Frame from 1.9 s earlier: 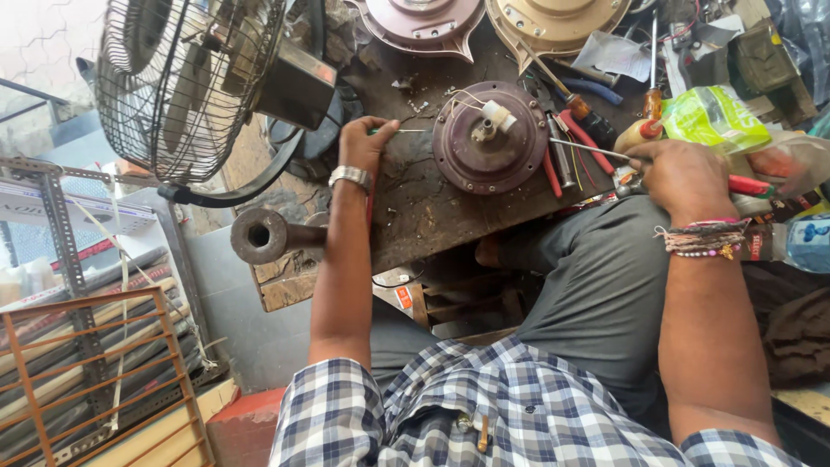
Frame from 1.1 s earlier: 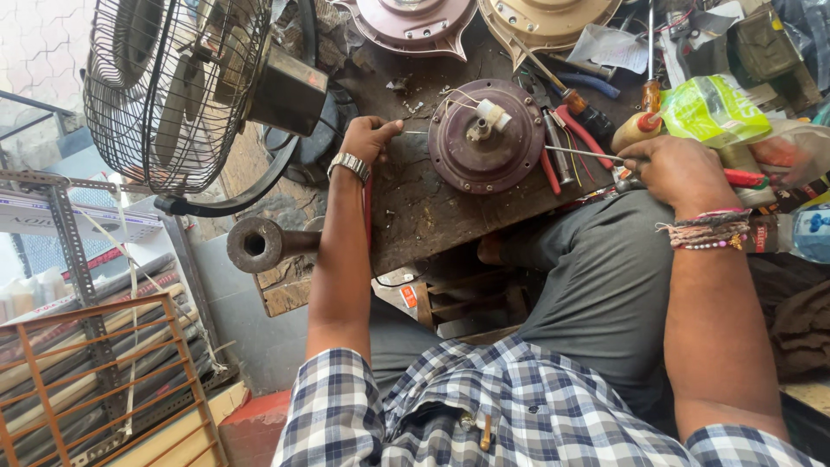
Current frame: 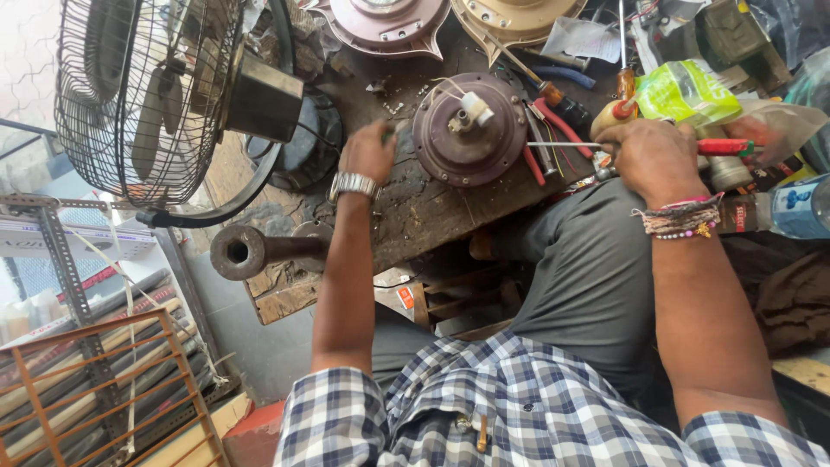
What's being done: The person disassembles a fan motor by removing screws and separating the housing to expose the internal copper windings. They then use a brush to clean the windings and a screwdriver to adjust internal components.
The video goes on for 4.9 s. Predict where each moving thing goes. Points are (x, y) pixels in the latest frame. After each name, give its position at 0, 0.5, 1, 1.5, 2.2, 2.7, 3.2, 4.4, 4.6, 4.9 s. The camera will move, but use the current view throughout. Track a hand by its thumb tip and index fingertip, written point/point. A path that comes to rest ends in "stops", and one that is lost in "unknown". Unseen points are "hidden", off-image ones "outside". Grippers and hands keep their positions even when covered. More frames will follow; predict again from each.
small green-handled screwdriver: hidden (406, 179) (400, 184) hidden hidden hidden hidden (507, 92) (502, 76) (510, 70)
long red-handled screwdriver: (648, 145) (642, 147) (641, 147) (637, 149) (668, 77) (644, 52) (628, 41) (583, 43) stops
white capacitor with bracket and wires: (472, 110) (472, 110) (472, 110) (472, 110) (472, 110) (472, 110) (472, 110) (467, 97) (456, 79) (385, 64)
left hand: (395, 137)/(391, 130) (406, 184)/(408, 177) (406, 186)/(407, 171) (414, 171)/(416, 168) (403, 141)/(403, 136) (404, 141)/(402, 137) (398, 140)/(396, 141) (453, 123)/(441, 89) (451, 106)/(441, 84) (386, 94)/(370, 83)
right hand: (605, 150)/(600, 142) (606, 147)/(604, 136) (608, 148)/(602, 135) (606, 148)/(594, 139) (610, 107)/(611, 99) (591, 71)/(587, 75) (576, 59)/(578, 70) (484, 95)/(488, 89) (473, 86)/(471, 75) (498, 76)/(507, 62)

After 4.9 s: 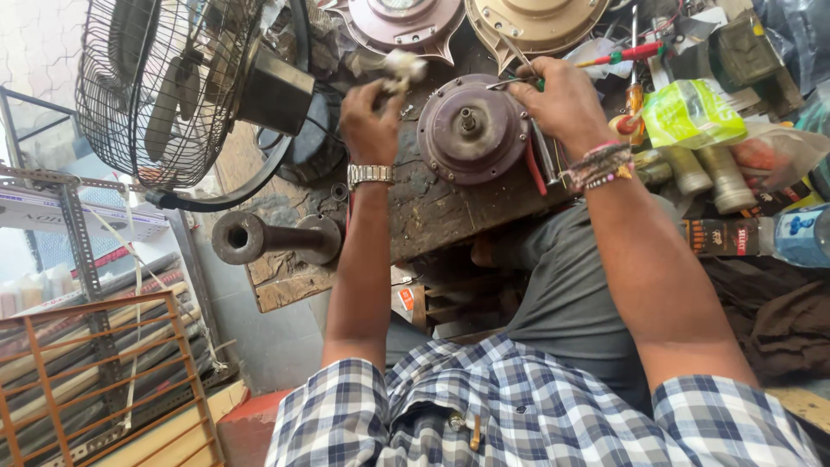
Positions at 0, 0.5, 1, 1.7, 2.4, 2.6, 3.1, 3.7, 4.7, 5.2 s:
small green-handled screwdriver: (525, 80) (516, 78) (508, 101) (497, 117) (500, 111) (495, 119) (517, 92) (521, 87) (524, 82) (526, 80)
white capacitor with bracket and wires: (402, 69) (388, 113) stops
left hand: (402, 98)/(387, 86) (422, 142)/(408, 134) (479, 131)/(462, 112) (478, 128)/(472, 116) (477, 132)/(472, 117) (476, 132)/(471, 118) (474, 127)/(468, 122) (478, 132)/(472, 120) stops
right hand: (513, 86)/(523, 72) (517, 107)/(534, 103) (507, 116)/(511, 105) (501, 118)/(499, 113) (499, 126)/(510, 100) (498, 122)/(512, 107) (519, 115)/(534, 93) (512, 107)/(526, 83) (517, 100)/(527, 88) (517, 100)/(528, 89)

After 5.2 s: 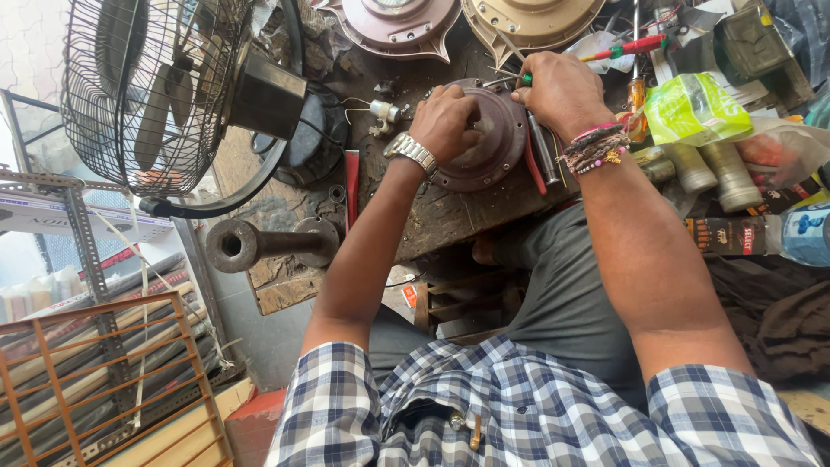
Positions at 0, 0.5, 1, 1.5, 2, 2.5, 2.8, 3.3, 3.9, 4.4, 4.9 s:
small green-handled screwdriver: (523, 78) (523, 80) (507, 95) (515, 91) (527, 47) (716, 2) (735, 21) (555, 44) (519, 68) stops
maroon motor housing cover: (475, 134) (475, 134) (475, 134) (458, 140) (438, 87) (582, 4) (608, 29) (640, 61) stops
left hand: (479, 136)/(472, 119) (469, 147)/(463, 138) (390, 175)/(386, 171) (406, 148)/(406, 150) (381, 102)/(372, 85) (556, 6)/outside (645, 57)/(668, 31) (546, 159)/(553, 140) (470, 150)/(439, 126) (464, 146)/(442, 120) (454, 148)/(451, 144)
right hand: (513, 98)/(525, 86) (515, 99)/(526, 90) (508, 120)/(528, 112) (504, 109)/(524, 107) (506, 54)/(505, 58) outside outside (543, 49)/(555, 38) (518, 116)/(540, 99) (506, 114)/(533, 96) (507, 116)/(532, 97)

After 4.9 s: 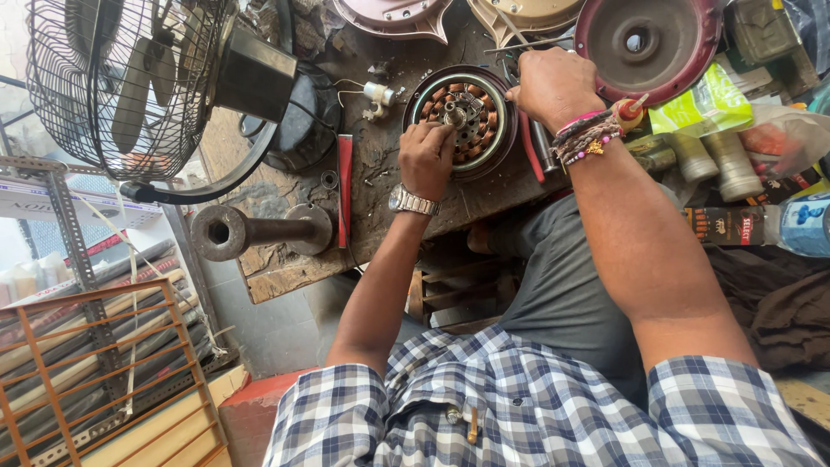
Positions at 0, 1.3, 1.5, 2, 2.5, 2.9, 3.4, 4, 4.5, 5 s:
small green-handled screwdriver: (521, 47) (525, 47) (524, 50) (526, 48) (525, 46) (528, 46) (529, 45) (532, 43) (547, 109) (547, 109)
left hand: (454, 131)/(450, 127) (457, 130)/(451, 137) (446, 137)/(446, 144) (466, 130)/(448, 100) (463, 128)/(458, 97) (463, 129)/(457, 95) (467, 129)/(443, 93) (478, 154)/(425, 106) (486, 185)/(422, 133) (486, 185)/(423, 130)
right hand: (508, 98)/(534, 79) (500, 103)/(520, 84) (498, 105)/(518, 85) (497, 104)/(519, 85) (497, 106)/(518, 87) (498, 108)/(519, 87) (504, 102)/(527, 84) (506, 103)/(528, 82) (598, 73)/(622, 45) (600, 62)/(635, 42)

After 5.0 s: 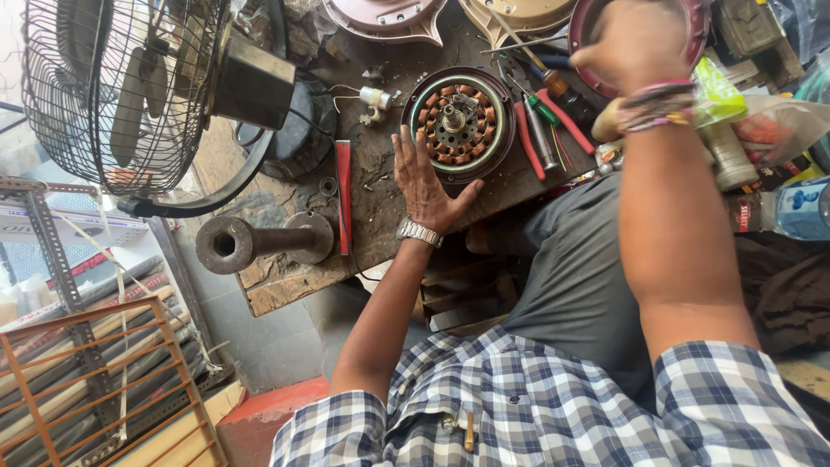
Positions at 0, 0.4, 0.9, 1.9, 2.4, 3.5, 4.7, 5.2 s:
maroon motor housing cover: (635, 39) (636, 43) (646, 18) (678, 13) stops
neon green plastic packet: (716, 95) (716, 95) (716, 95) (716, 95) (707, 114) (678, 151) stops
dark-handled cleaning brush: hidden hidden hidden hidden hidden (562, 52) (452, 150) (463, 183)
left hand: (480, 184)/(416, 133) (477, 183)/(417, 133) (476, 182)/(416, 132) (478, 185)/(416, 132) (477, 184)/(417, 133) (481, 185)/(433, 133) (471, 183)/(423, 136) (453, 178)/(421, 137)
right hand: (585, 61)/(617, 39) (676, 50)/(714, 27) outside (669, 61)/(678, 52) (680, 52)/(720, 40) (590, 29)/(611, 19) (440, 162)/(442, 156) (453, 192)/(460, 184)

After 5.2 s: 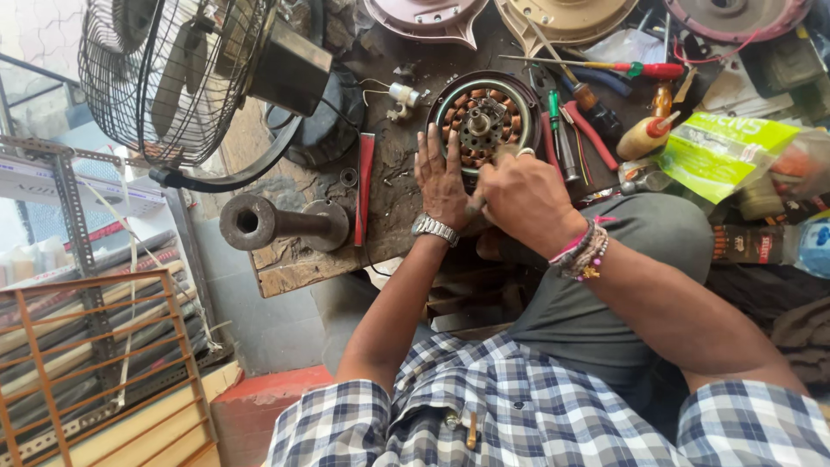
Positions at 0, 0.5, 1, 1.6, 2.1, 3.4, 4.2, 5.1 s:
dark-handled cleaning brush: (490, 179) (537, 100) (526, 88) (524, 87) (509, 134) (530, 58) (497, 147) (567, 66)
left hand: (476, 177)/(449, 132) (506, 185)/(451, 128) (505, 185)/(451, 129) (504, 187)/(449, 130) (504, 187)/(451, 130) (506, 187)/(452, 130) (505, 187)/(438, 130) (507, 189)/(431, 130)
right hand: (479, 188)/(487, 180) (517, 110)/(525, 100) (511, 100)/(508, 85) (512, 104)/(510, 96) (502, 146)/(495, 133) (525, 47)/(542, 34) (494, 159)/(491, 149) (541, 88)/(550, 79)

